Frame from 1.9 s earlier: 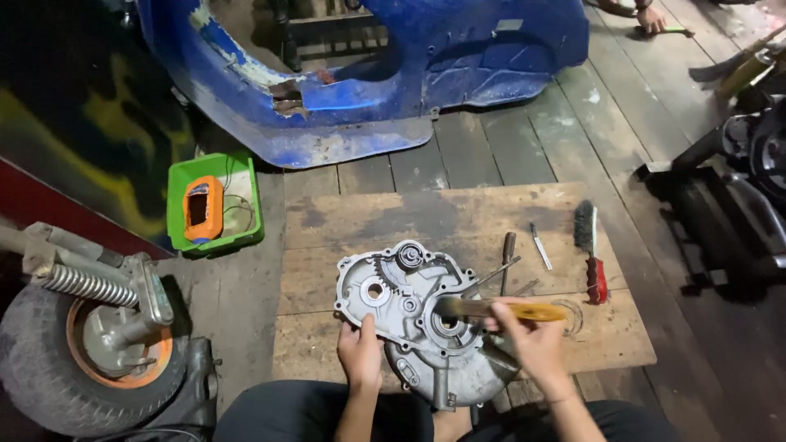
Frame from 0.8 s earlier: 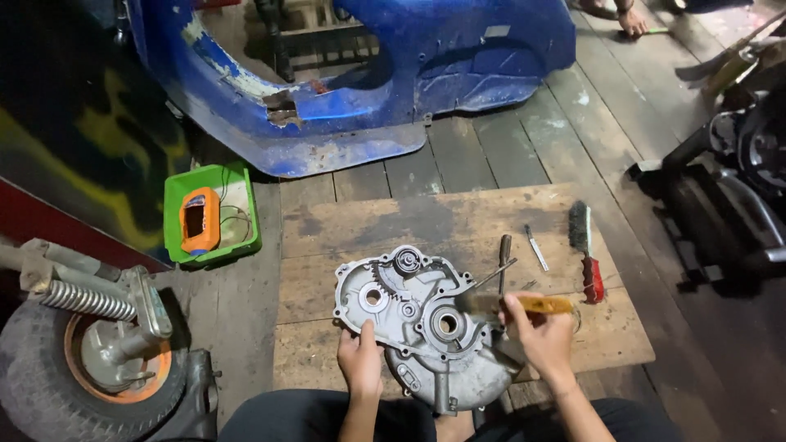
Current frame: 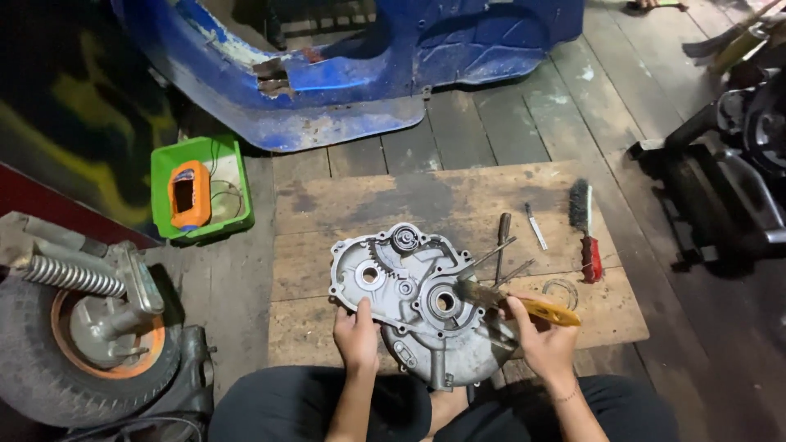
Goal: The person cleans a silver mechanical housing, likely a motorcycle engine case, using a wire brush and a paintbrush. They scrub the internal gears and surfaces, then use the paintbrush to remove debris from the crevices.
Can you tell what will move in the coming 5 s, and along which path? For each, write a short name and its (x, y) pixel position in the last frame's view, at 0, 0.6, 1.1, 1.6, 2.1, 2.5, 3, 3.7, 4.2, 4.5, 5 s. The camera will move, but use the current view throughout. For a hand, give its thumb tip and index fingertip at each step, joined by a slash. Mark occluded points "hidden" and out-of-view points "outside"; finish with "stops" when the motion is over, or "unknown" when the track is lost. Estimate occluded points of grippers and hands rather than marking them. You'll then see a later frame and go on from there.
yellow-handled paintbrush: (518, 304) (513, 288) (500, 302) (520, 266) (538, 267) (539, 272) (559, 259) (619, 255) (570, 267) (553, 277) (536, 280)
left hand: (363, 301)/(361, 297) (362, 301)/(358, 292) (370, 294)/(347, 299) (369, 295)/(345, 304) (363, 300)/(356, 297) (364, 298)/(349, 296) (359, 299)/(359, 298) (356, 299)/(352, 297) (360, 299)/(354, 293) (364, 298)/(344, 298) (361, 300)/(360, 298)
right hand: (511, 302)/(513, 292) (502, 286)/(505, 282) (492, 305)/(490, 303) (506, 267)/(514, 270) (529, 264)/(528, 260) (517, 276)/(513, 273) (531, 257)/(524, 263) (593, 255)/(590, 247) (549, 294)/(555, 261) (548, 307)/(545, 283) (545, 245)/(538, 237)

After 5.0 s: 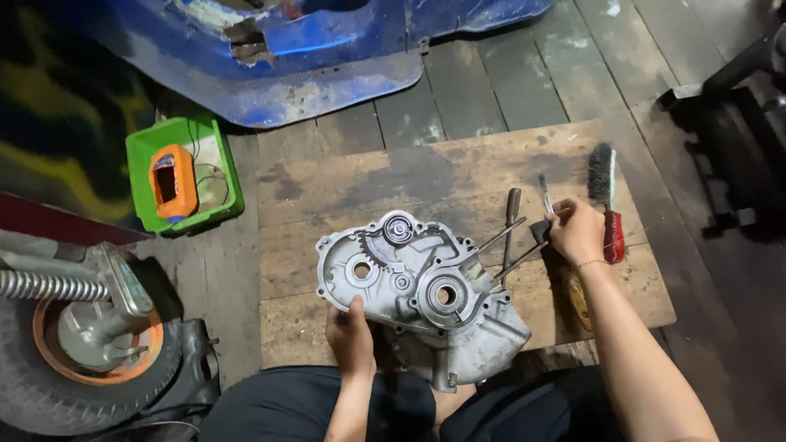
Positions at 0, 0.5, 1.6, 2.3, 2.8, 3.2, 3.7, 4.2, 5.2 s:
small thin metal scraper: (548, 203) (521, 281) (462, 319) (451, 324) (468, 312) (442, 322) (450, 317) (453, 305) (456, 316)
right hand: (559, 222)/(552, 213) (531, 291)/(519, 283) (488, 339)/(468, 328) (483, 343)/(460, 329) (479, 315)/(479, 314) (466, 338)/(462, 337) (461, 326)/(468, 326) (467, 317)/(469, 317) (471, 320)/(469, 322)

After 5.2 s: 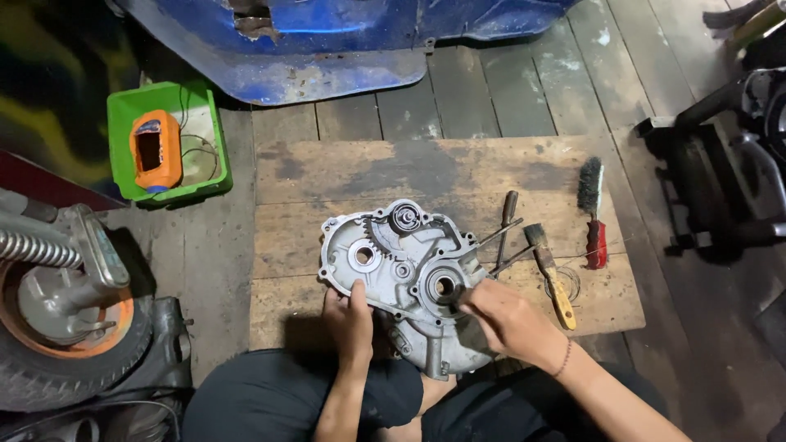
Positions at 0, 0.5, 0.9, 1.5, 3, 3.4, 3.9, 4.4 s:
small thin metal scraper: (459, 303) (460, 296) (456, 294) (529, 287) (479, 296) (475, 301) stops
right hand: (470, 309)/(468, 312) (466, 310)/(469, 314) (466, 311)/(463, 314) (539, 290)/(531, 282) (480, 297)/(484, 299) (478, 306)/(486, 307) stops

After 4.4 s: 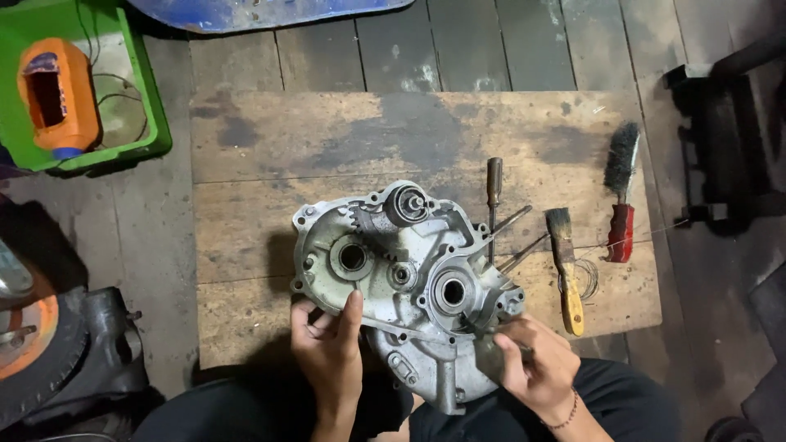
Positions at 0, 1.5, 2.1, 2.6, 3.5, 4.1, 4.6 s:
small thin metal scraper: (489, 330) (485, 320) (480, 327) (491, 334) (484, 325) (486, 329) (476, 319)
left hand: (355, 297)/(332, 296) (355, 295)/(328, 288) (356, 296)/(329, 293) (357, 294)/(332, 290) (353, 294)/(327, 281) stops
right hand: (497, 338)/(501, 335) (491, 322)/(491, 321) (482, 330)/(490, 333) (506, 345)/(504, 344) (484, 326)/(489, 325) (493, 331)/(498, 337) (480, 318)/(477, 321)

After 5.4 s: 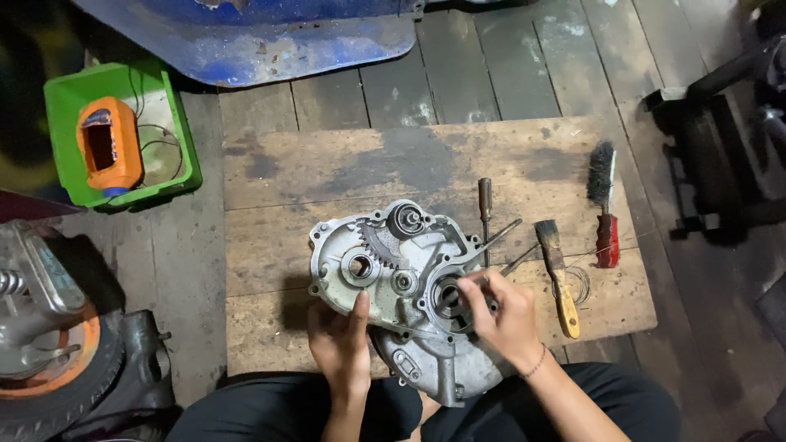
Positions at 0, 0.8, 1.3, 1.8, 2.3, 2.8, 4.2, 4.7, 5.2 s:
small thin metal scraper: (464, 284) (489, 273) (499, 278) (512, 295) (529, 278) (516, 271) (503, 268) (505, 265) (506, 261)
left hand: (361, 298)/(341, 289) (359, 296)/(336, 287) (358, 297)/(331, 285) (358, 295)/(337, 285) (352, 295)/(336, 295) (340, 301)/(329, 296) stops
right hand: (463, 283)/(459, 291) (488, 270)/(481, 274) (507, 275)/(501, 275) (516, 291)/(509, 301) (537, 271)/(527, 273) (528, 263)/(517, 272) (514, 259)/(505, 268) (522, 253)/(508, 263) (518, 251)/(506, 257)

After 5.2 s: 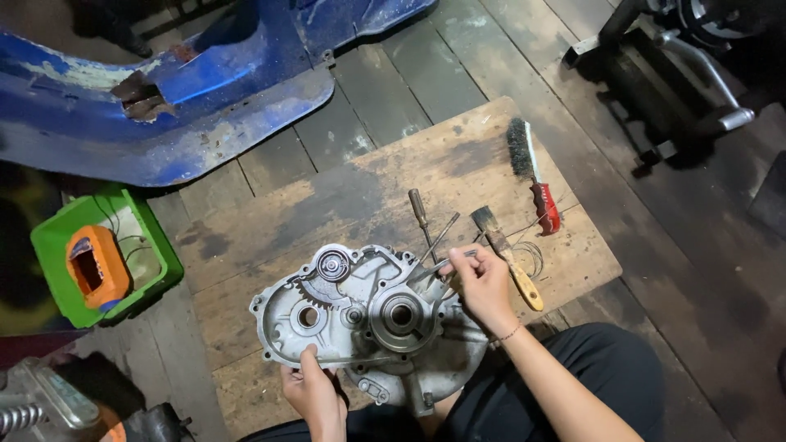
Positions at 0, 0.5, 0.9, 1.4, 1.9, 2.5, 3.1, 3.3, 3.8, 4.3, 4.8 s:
small thin metal scraper: (445, 263) (452, 267) (449, 269) (451, 271) (449, 269) (447, 266) (456, 261) (457, 262) (465, 252) (495, 221) (471, 219)
right hand: (451, 251)/(445, 259) (458, 254)/(455, 267) (450, 255)/(453, 274) (458, 250)/(458, 272) (455, 250)/(450, 271) (452, 254)/(448, 268) (463, 249)/(457, 259) (466, 248)/(458, 258) (476, 238)/(471, 250) (497, 222)/(495, 214) (492, 243)/(485, 219)

